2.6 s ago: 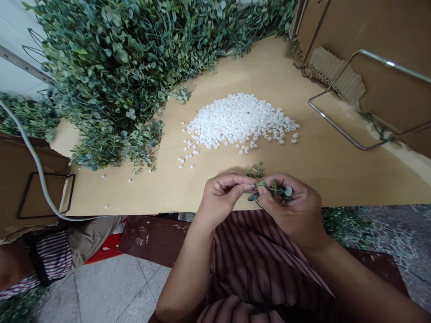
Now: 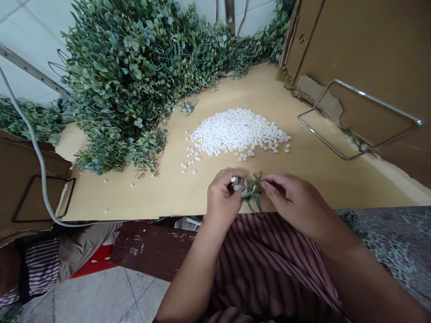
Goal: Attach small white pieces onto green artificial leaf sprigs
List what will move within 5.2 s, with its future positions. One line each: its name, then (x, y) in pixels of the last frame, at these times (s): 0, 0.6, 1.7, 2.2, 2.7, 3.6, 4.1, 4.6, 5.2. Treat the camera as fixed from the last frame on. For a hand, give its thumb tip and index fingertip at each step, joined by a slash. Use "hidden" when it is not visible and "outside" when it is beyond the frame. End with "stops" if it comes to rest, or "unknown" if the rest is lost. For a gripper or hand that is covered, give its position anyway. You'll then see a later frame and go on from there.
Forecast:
green artificial leaf sprig: (251, 190) (255, 202) (247, 209) (256, 211) (249, 208) (247, 202) stops
small white piece: (234, 179) (245, 214) (242, 238) (249, 244) (242, 238) (234, 223) (232, 218) stops
small white piece: (194, 171) (194, 171) (223, 177) (234, 177) (238, 179) (238, 178) hidden hidden hidden
left hand: (242, 183)/(248, 178) (248, 189)/(253, 186) (230, 178)/(228, 176) (243, 177)/(238, 168) (245, 180)/(242, 174) (245, 180)/(243, 174) (245, 179)/(245, 173) stops
right hand: (261, 183)/(257, 187) (251, 182)/(252, 183) (239, 180)/(243, 194) (246, 183)/(244, 194) (245, 185)/(243, 196) (247, 181)/(249, 196) (248, 181)/(248, 195) (246, 179)/(251, 195) (247, 182)/(252, 196)

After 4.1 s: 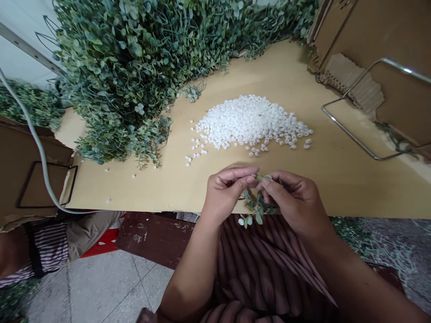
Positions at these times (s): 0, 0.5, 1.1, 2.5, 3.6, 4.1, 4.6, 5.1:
green artificial leaf sprig: (258, 202) (258, 203) (256, 203) (258, 202) (257, 202) (258, 190) (256, 201) (257, 212)
small white piece: (241, 221) (242, 221) (240, 221) (237, 220) (237, 221) (234, 195) hidden hidden
small white piece: hidden hidden hidden (258, 175) (263, 172) (273, 170) (264, 217) (250, 255)
left hand: (259, 178)/(259, 171) (260, 180)/(260, 172) (261, 179)/(260, 174) (265, 178)/(260, 171) (260, 175)/(256, 166) (238, 184)/(244, 176) (255, 184)/(244, 180) (259, 183)/(255, 179)
right hand: (261, 179)/(260, 195) (259, 178)/(263, 195) (260, 180)/(264, 197) (261, 179)/(264, 197) (262, 177)/(260, 192) (271, 176)/(262, 177) (264, 223)/(258, 209) (252, 187)/(245, 174)

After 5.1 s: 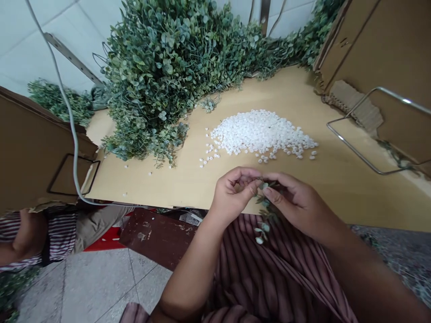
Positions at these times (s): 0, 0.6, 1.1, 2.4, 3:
small white piece: (259, 240) (255, 238) (244, 230) (244, 223) (245, 226)
small white piece: (201, 166) (206, 166) (255, 181) (260, 185) (261, 184)
left hand: (268, 184)/(264, 181) (202, 167)/(206, 164) (261, 179)/(260, 174) (267, 188)/(262, 183) (267, 187)/(260, 182)
right hand: (262, 187)/(255, 178) (261, 187)/(259, 187) (259, 188)/(257, 195) (265, 189)/(265, 197) (266, 190)/(267, 200)

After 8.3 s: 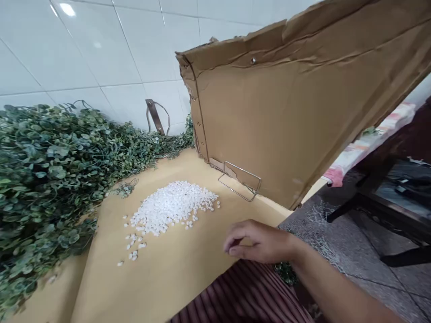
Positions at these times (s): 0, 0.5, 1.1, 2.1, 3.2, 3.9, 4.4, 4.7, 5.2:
green artificial leaf sprig: (52, 242) (120, 242) (208, 238) (209, 249) (207, 266) (203, 272) (199, 277) stops
small white piece: (120, 264) (120, 264) (120, 264) (120, 264) hidden (180, 252) (187, 253) stops
right hand: (228, 256)/(224, 256) (94, 235)/(118, 215) (215, 237)/(215, 224) (207, 251)/(218, 244) (201, 244)/(208, 258) (192, 249)/(204, 270) (189, 256)/(203, 274) (191, 255)/(201, 274) (193, 256)/(202, 273)

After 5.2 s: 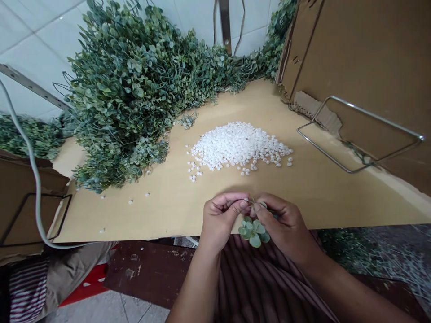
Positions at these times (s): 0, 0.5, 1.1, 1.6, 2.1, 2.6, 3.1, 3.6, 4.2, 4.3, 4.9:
right hand: (252, 204)/(256, 221) (255, 205)/(257, 222) (255, 206)/(261, 222) (255, 206)/(256, 220) (252, 204)/(251, 218) (250, 205)/(258, 220) (249, 204)/(260, 219) (250, 202)/(255, 218) (252, 200)/(256, 216) (251, 201)/(255, 216) (249, 198)/(248, 212)

